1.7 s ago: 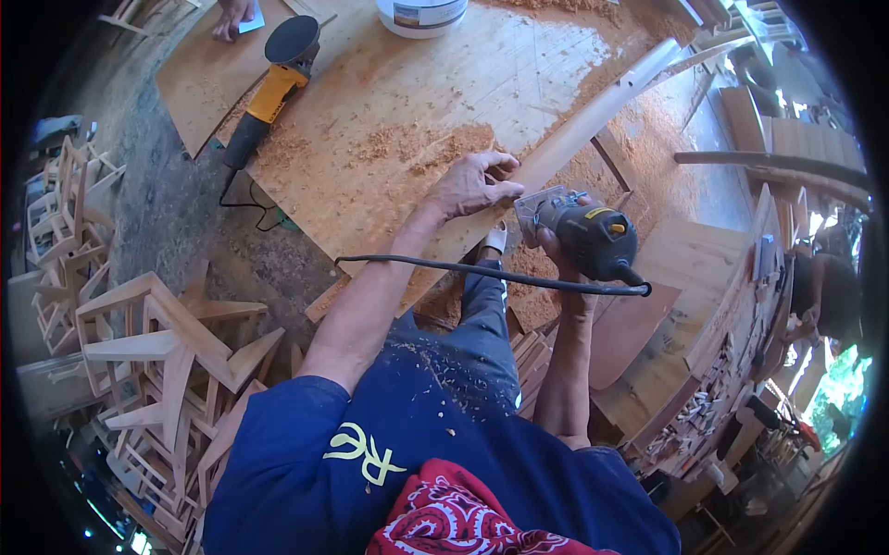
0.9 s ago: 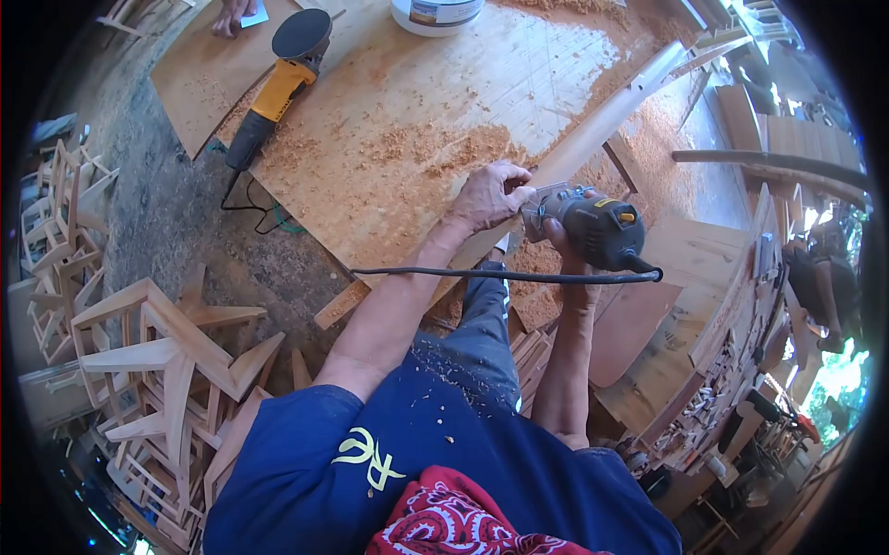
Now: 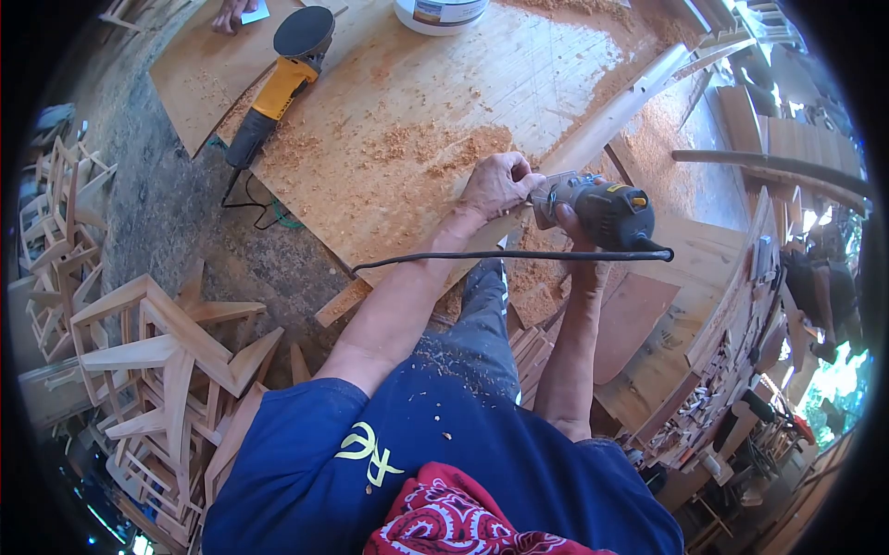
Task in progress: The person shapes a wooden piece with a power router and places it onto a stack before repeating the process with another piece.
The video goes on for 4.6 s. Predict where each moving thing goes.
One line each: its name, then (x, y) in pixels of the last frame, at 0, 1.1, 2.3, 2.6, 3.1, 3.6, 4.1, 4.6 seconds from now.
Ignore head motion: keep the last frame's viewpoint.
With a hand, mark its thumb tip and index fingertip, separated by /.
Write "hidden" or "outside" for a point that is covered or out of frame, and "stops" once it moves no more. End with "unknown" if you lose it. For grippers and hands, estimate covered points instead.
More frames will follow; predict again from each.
gray corded trim router: (597, 211) (598, 230) (616, 193) (629, 179) (645, 160) (661, 139) (672, 125) (680, 112)
long curved wooden piece: (590, 136) (593, 140) (615, 117) (617, 111) (623, 103) stops
left hand: (542, 181)/(527, 179) (537, 196)/(528, 185) (559, 163)/(550, 161) (570, 152)/(559, 152) (587, 133)/(576, 134) (604, 115)/(593, 117) (615, 105)/(606, 107) (626, 94)/(617, 98)
right hand: (562, 209)/(594, 186) (564, 228)/(588, 212) (578, 189)/(613, 168) (594, 173)/(624, 155) (613, 150)/(641, 137) (632, 131)/(658, 119) (647, 119)/(668, 108) (659, 104)/(672, 97)

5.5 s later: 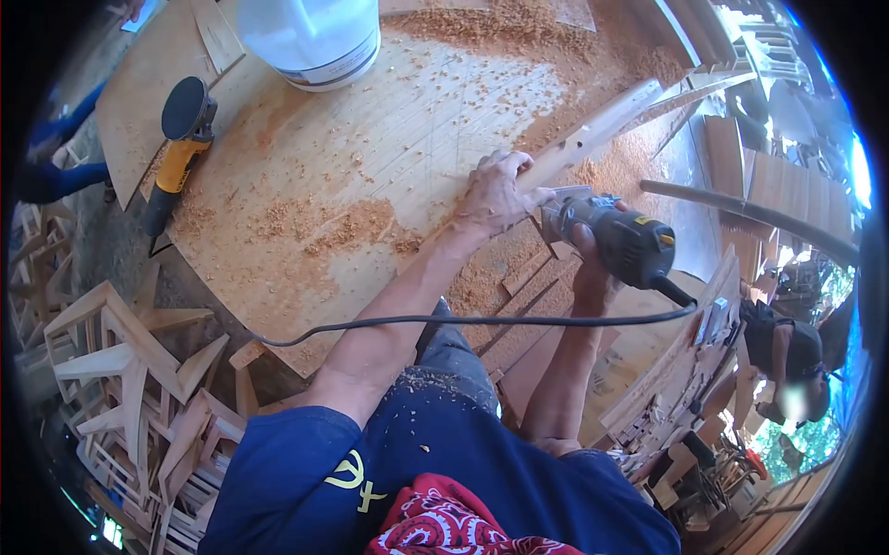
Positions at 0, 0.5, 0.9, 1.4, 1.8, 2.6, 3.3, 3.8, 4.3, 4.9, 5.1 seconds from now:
gray corded trim router: (618, 237) (607, 208) (606, 200) (620, 184) (625, 181) (665, 244) (689, 181) (675, 181) (655, 167) (651, 157) (654, 153)
long curved wooden piece: (553, 162) (564, 154) (553, 151) (555, 148) (558, 147) (527, 163) (572, 140) (588, 141) (581, 139) (584, 134) (587, 132)
left hand: (548, 194)/(528, 167) (542, 171)/(532, 167) (539, 160)/(529, 160) (556, 147)/(540, 151) (561, 145)/(546, 148) (533, 176)/(518, 171) (526, 160)/(524, 152) (584, 131)/(575, 127) (598, 135)/(580, 128) (590, 127)/(579, 126) (590, 125)/(580, 126)
right hand: (579, 227)/(625, 205) (569, 201)/(610, 178) (571, 190)/(611, 172) (588, 176)/(622, 159) (592, 173)/(626, 156) (628, 206)/(640, 198) (671, 165)/(692, 153) (647, 173)/(676, 156) (625, 161)/(654, 145) (621, 150)/(648, 134) (625, 144)/(644, 134)

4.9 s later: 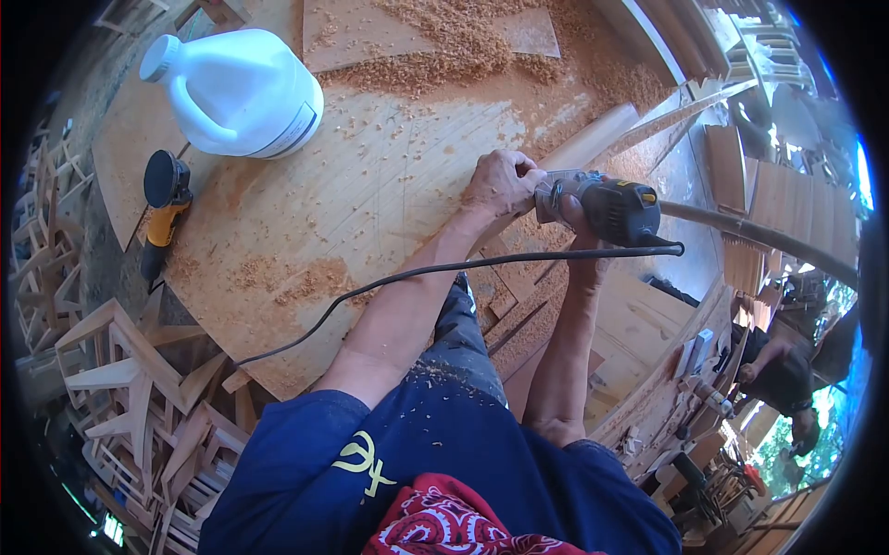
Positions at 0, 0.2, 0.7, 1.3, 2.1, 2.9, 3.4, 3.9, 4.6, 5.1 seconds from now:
gray corded trim router: (604, 207) (605, 205) (608, 197) (629, 175) (657, 149) (677, 130) (685, 118) (683, 228) (620, 389) (587, 401)
long curved wooden piece: (536, 180) (540, 179) (537, 180) (540, 188) (565, 167) (585, 154) (594, 148) (542, 186) (511, 238) (520, 208)
left hand: (542, 173)/(533, 171) (541, 172)/(533, 171) (548, 165)/(537, 166) (571, 148)/(559, 149) (603, 123)/(590, 123) (627, 108)/(610, 105) (640, 100)/(619, 92) (466, 275)/(452, 210) (432, 336)/(440, 286) (430, 298)/(433, 252)
right hand: (567, 203)/(605, 179) (569, 198)/(596, 181) (572, 191)/(608, 171) (600, 167)/(633, 157) (629, 141)/(658, 131) (655, 121)/(675, 116) (664, 109)/(678, 109) (659, 221)/(681, 207) (570, 392)/(629, 364) (543, 409)/(587, 387)

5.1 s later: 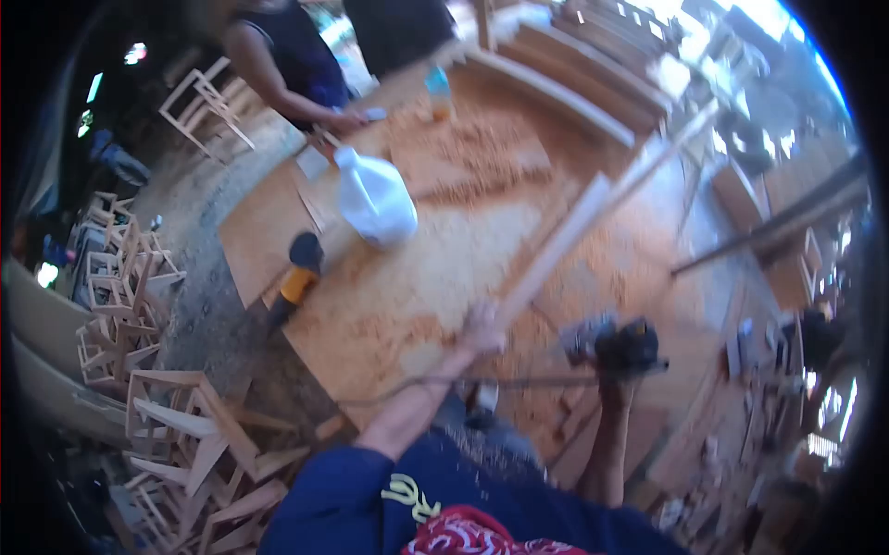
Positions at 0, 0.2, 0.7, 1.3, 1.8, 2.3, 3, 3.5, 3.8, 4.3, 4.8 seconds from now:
gray corded trim router: (615, 345) (604, 351) (512, 394) (464, 391) (468, 380) (470, 375) (465, 376) (476, 364) (481, 353) (501, 332) (486, 347)
long curved wooden piece: (546, 259) (548, 255) (522, 283) (483, 312) (487, 310) (491, 309) (489, 307) (494, 300) (499, 296) stops
left hand: (499, 337)/(497, 303) (499, 326)/(500, 296) (483, 333)/(480, 309) (451, 367)/(453, 336) (452, 359)/(454, 337) (453, 356)/(457, 336) (448, 359)/(453, 339) (456, 347)/(454, 335) (463, 339)/(462, 330) (480, 320)/(477, 315) (466, 334)/(470, 324)
right hand: (585, 361)/(611, 335) (575, 361)/(601, 334) (483, 396)/(507, 380) (441, 388)/(466, 375) (444, 379)/(470, 366) (447, 374)/(469, 362) (441, 377)/(462, 368) (450, 363)/(473, 352) (457, 353)/(474, 345) (477, 331)/(494, 324) (461, 348)/(479, 340)

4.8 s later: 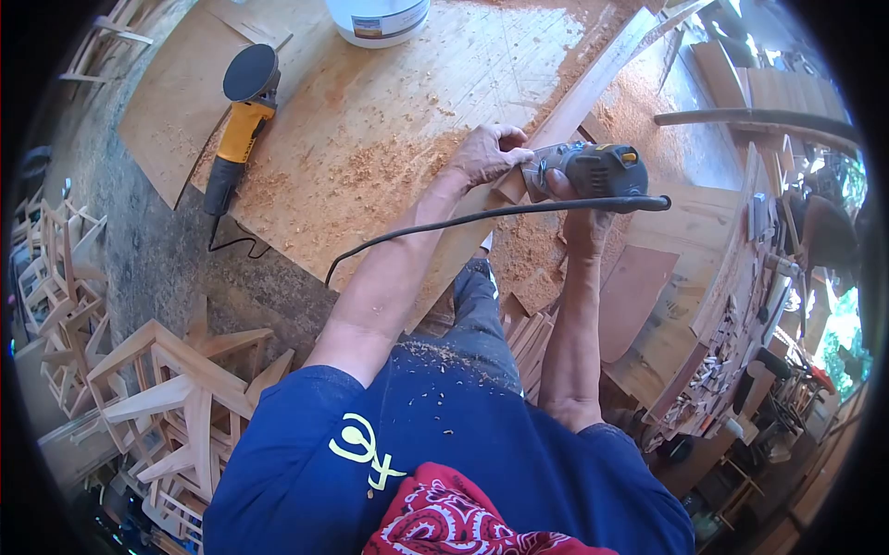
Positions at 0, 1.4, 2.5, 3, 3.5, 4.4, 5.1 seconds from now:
gray corded trim router: (592, 172) (577, 193) (615, 131) (619, 110) (639, 86) (662, 51) (677, 26)
long curved wooden piece: (579, 100) (583, 101) (606, 72) (606, 73) (603, 70) (602, 67) (611, 55)
left hand: (529, 156)/(525, 144) (519, 167)/(508, 156) (558, 119)/(545, 120) (572, 102)/(561, 104) (583, 80)/(570, 83) (611, 47)/(597, 51) (628, 28)/(616, 27)
right hand: (554, 173)/(576, 162) (539, 191)/(568, 168) (596, 131)/(605, 122) (602, 116)/(622, 96) (616, 89)/(627, 77) (638, 49)/(646, 45) (658, 22)/(667, 18)

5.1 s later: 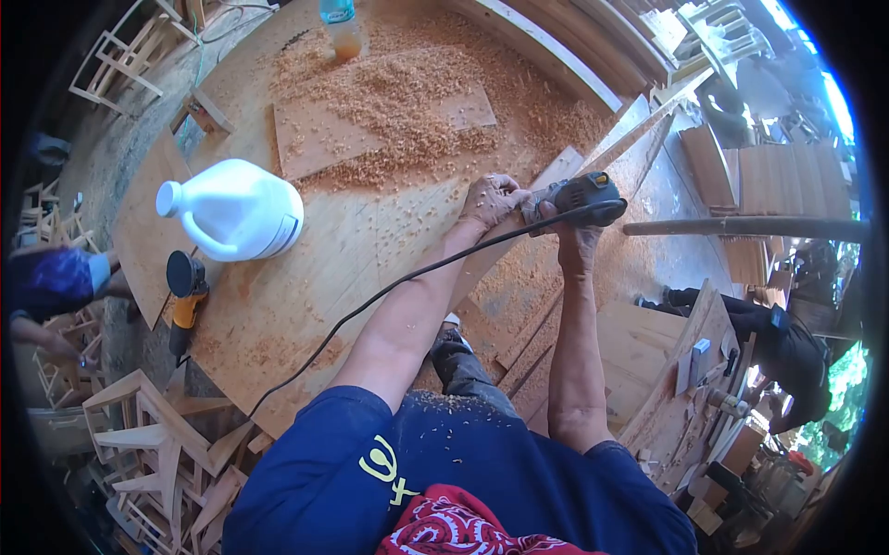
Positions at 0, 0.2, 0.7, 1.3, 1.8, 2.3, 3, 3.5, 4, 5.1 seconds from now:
gray corded trim router: (578, 200) (589, 186) (607, 160) (622, 143) (635, 217) (628, 273) (649, 337) (669, 340) (637, 384) (510, 452)
long curved wooden piece: (500, 236) (507, 230) (524, 214) (539, 198) (530, 209) (505, 237) (473, 195) (516, 71) (441, 242) (423, 380)
left hand: (527, 196)/(517, 193) (539, 184)/(529, 181) (561, 160)/(550, 157) (578, 142)/(567, 140) (506, 260)/(486, 217) (474, 305)/(463, 266) (490, 230)/(489, 197) (575, 139)/(556, 64) (513, 290)/(500, 202) (377, 446)/(393, 444)
right hand: (547, 202)/(567, 189) (558, 189)/(577, 177) (581, 166)/(598, 152) (595, 146)/(616, 132) (608, 219)/(620, 211) (594, 283)/(612, 263) (615, 349)/(652, 308) (630, 350)/(676, 311) (603, 393)/(644, 355) (479, 459)/(495, 444)

